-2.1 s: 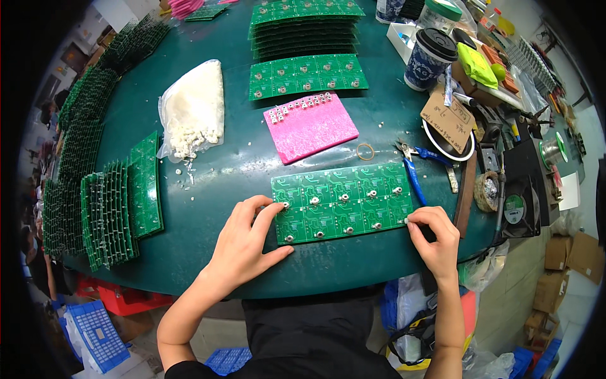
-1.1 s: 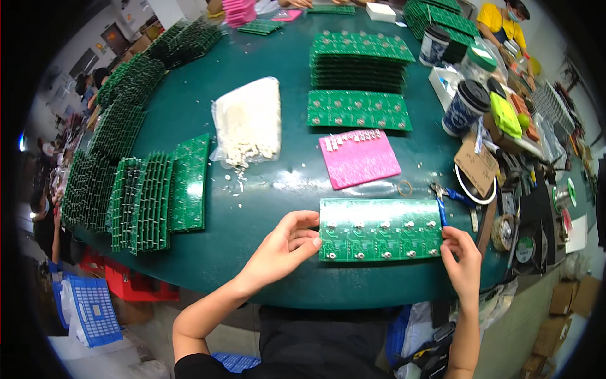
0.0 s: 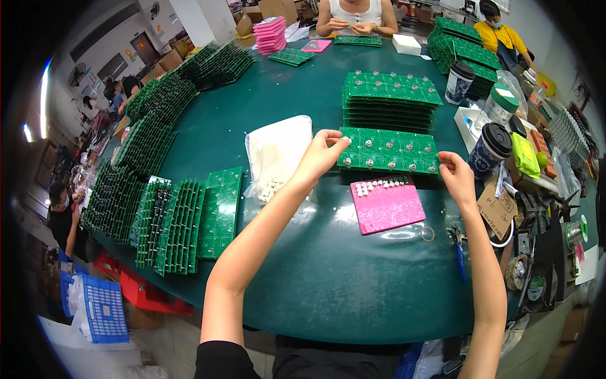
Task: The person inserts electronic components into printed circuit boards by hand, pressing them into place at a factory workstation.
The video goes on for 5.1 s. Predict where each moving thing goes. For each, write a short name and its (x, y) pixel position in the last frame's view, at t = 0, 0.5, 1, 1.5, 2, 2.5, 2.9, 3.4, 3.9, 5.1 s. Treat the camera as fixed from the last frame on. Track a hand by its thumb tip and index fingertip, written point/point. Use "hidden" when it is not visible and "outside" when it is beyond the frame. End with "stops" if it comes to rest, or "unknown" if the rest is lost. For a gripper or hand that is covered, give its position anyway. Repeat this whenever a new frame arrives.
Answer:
green circuit board: (222, 212) (222, 212) (222, 212) (222, 212) (222, 212) (222, 212) (222, 212) (221, 206) (293, 238) (396, 293)
small metal component: hidden hidden hidden hidden (395, 231) (366, 293) (357, 302) (405, 254) (442, 255) (352, 295)
white plastic spacer: hidden hidden hidden hidden (345, 271) (364, 289) (363, 297) hidden hidden hidden
left hand: (348, 139)/(339, 135) (351, 147)/(341, 138) (277, 208)/(280, 203) (293, 209)/(294, 204) (341, 271)/(345, 264) (359, 289)/(365, 283) (357, 300)/(358, 289) (229, 211)/(225, 209) (278, 278)/(276, 248) (286, 220)/(287, 208)
right hand: (443, 165)/(441, 154) (448, 170)/(447, 158) (389, 201)/(381, 185) (403, 228)/(402, 223) (400, 233)/(403, 227) (376, 291)/(378, 284) (370, 300)/(369, 291) (409, 254)/(412, 247) (448, 251)/(448, 244) (366, 297)/(364, 291)

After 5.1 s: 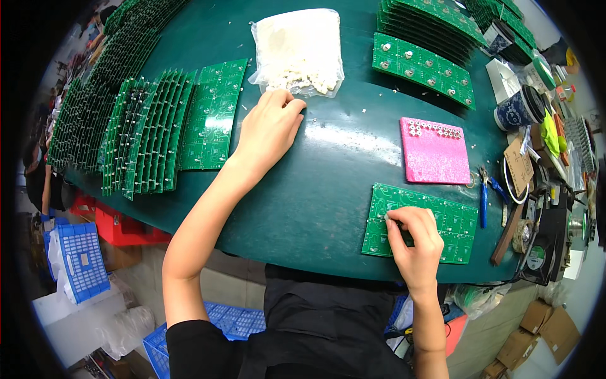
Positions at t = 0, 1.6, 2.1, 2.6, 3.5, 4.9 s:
small metal component: hidden (426, 138) (429, 160) (433, 217) (412, 241) (408, 221)
white plastic spacer: hidden hidden hidden hidden (408, 243) (408, 222)
left hand: (298, 118)/(301, 103) (298, 112)/(301, 105) (323, 93)/(326, 87) (326, 103)/(327, 96) (408, 241)/(409, 225) (311, 135)/(316, 130)
right hand: (392, 223)/(394, 215) (423, 142)/(428, 134) (433, 159)/(433, 157) (435, 223)/(439, 213) (412, 245)/(417, 234) (416, 226)/(419, 220)

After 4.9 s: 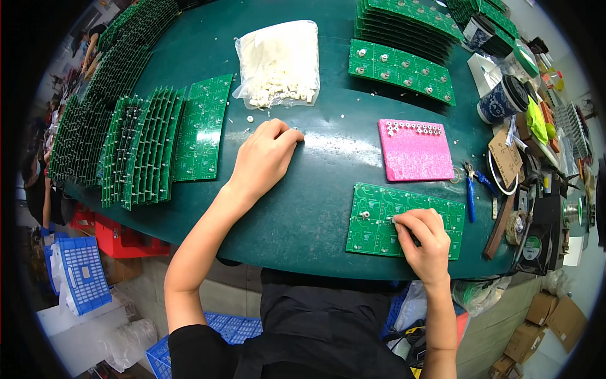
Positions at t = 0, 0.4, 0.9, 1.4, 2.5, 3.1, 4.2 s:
white plastic spacer: hidden hidden hidden hidden (410, 215) (408, 226) (429, 222)
left hand: (293, 143)/(298, 138) (290, 142)/(295, 135) (294, 144)/(298, 137) (343, 165)/(340, 154) (406, 213)/(410, 207) (407, 224)/(408, 218) (353, 152)/(347, 146)
right hand: (400, 224)/(402, 218) (400, 225)/(400, 218) (399, 221)/(400, 212) (401, 136)/(410, 137) (425, 215)/(427, 209) (419, 227)/(424, 217) (430, 228)/(433, 222)

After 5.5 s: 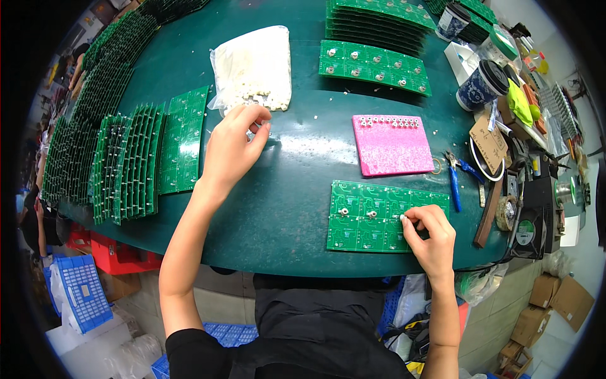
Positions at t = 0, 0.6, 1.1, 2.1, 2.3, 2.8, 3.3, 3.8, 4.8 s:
small metal component: hidden hidden (394, 125) (402, 204) (402, 198) (428, 217) (422, 218) stops
white plastic spacer: hidden hidden (341, 177) (393, 199) (399, 198) (427, 217) (422, 218) (421, 219) hidden
left hand: (266, 125)/(266, 118) (269, 138)/(269, 130) (342, 180)/(343, 171) (390, 199)/(392, 194) (398, 199)/(396, 194) (371, 192)/(373, 182) (337, 176)/(340, 172) (319, 172)/(320, 170) (284, 130)/(286, 131)
right hand: (406, 219)/(410, 214) (403, 220)/(407, 210) (393, 127)/(403, 127) (400, 210)/(410, 201) (400, 207)/(409, 199) (433, 221)/(437, 216) (427, 222)/(431, 216) (427, 223)/(431, 218) (431, 112)/(433, 105)

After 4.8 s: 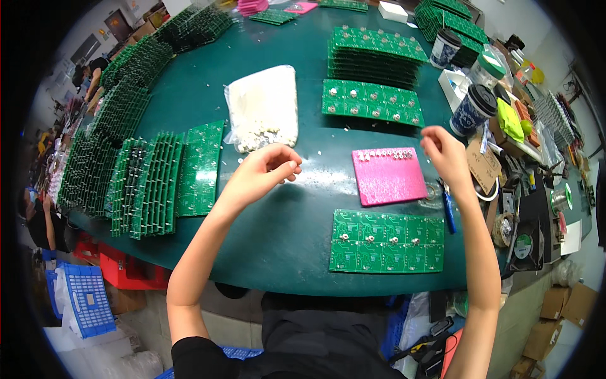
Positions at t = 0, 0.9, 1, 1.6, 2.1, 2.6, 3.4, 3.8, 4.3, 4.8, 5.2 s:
small metal component: hidden (412, 155) (414, 157) (410, 236) (399, 250) (392, 265) (441, 241) stops
small metal component: hidden hidden hidden hidden hidden hidden hidden hidden hidden (409, 157) (417, 200)
white plastic spacer: hidden hidden hidden (347, 209) (389, 249) (385, 266) (439, 242) (437, 243) hidden hidden hidden
left hand: (295, 164)/(297, 164) (286, 142)/(283, 137) (285, 142)/(282, 138) (342, 199)/(351, 202) (382, 247)/(392, 242) (388, 266)/(391, 252) (331, 227)/(335, 219) (323, 224)/(327, 218) (304, 213)/(305, 211) (277, 158)/(279, 153) (309, 171)/(307, 163)
right hand: (427, 143)/(428, 136) (413, 157)/(418, 157) (416, 157)/(420, 158) (409, 242)/(414, 232) (398, 256)/(404, 249) (393, 269)/(397, 259) (442, 244)/(445, 239) (443, 245)/(445, 239) (444, 246)/(446, 229) (416, 155)/(416, 153) (416, 204)/(416, 195)

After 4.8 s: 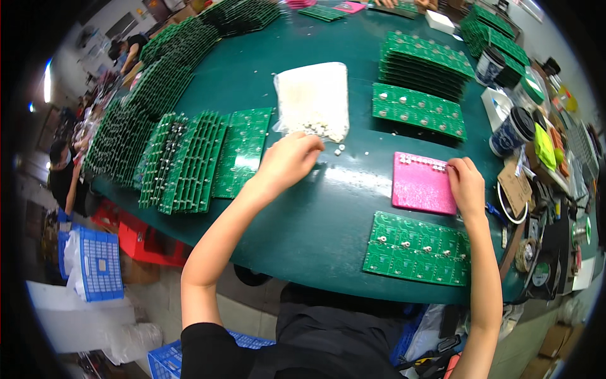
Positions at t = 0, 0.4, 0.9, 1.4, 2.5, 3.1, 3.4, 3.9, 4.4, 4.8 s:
small metal component: (446, 168) (452, 211) (394, 262) (383, 265) (378, 267) stops
small metal component: hidden hidden hidden hidden hidden (446, 170) (446, 166) (423, 256) (407, 267) (408, 272)
white plastic spacer: hidden (351, 164) (385, 262) (381, 267) hidden hidden hidden hidden hidden hidden
white plastic spacer: hidden hidden hidden hidden hidden hidden hidden (395, 238) (404, 264) (406, 273)
left hand: (319, 152)/(321, 148) (349, 169)/(348, 161) (384, 263)/(391, 258) (375, 265)/(379, 251) (359, 271)/(370, 251) (353, 227)/(358, 216) (341, 150)/(344, 144) (390, 229)/(391, 230) (402, 260)/(401, 260) (377, 252)/(379, 240)
right hand: (453, 167)/(453, 165) (450, 215)/(451, 206) (396, 268)/(402, 259) (384, 271)/(386, 263) (384, 274)/(381, 264) (446, 175)/(451, 169) (450, 168)/(453, 166) (421, 260)/(428, 251) (408, 273)/(411, 266) (410, 278)/(414, 272)

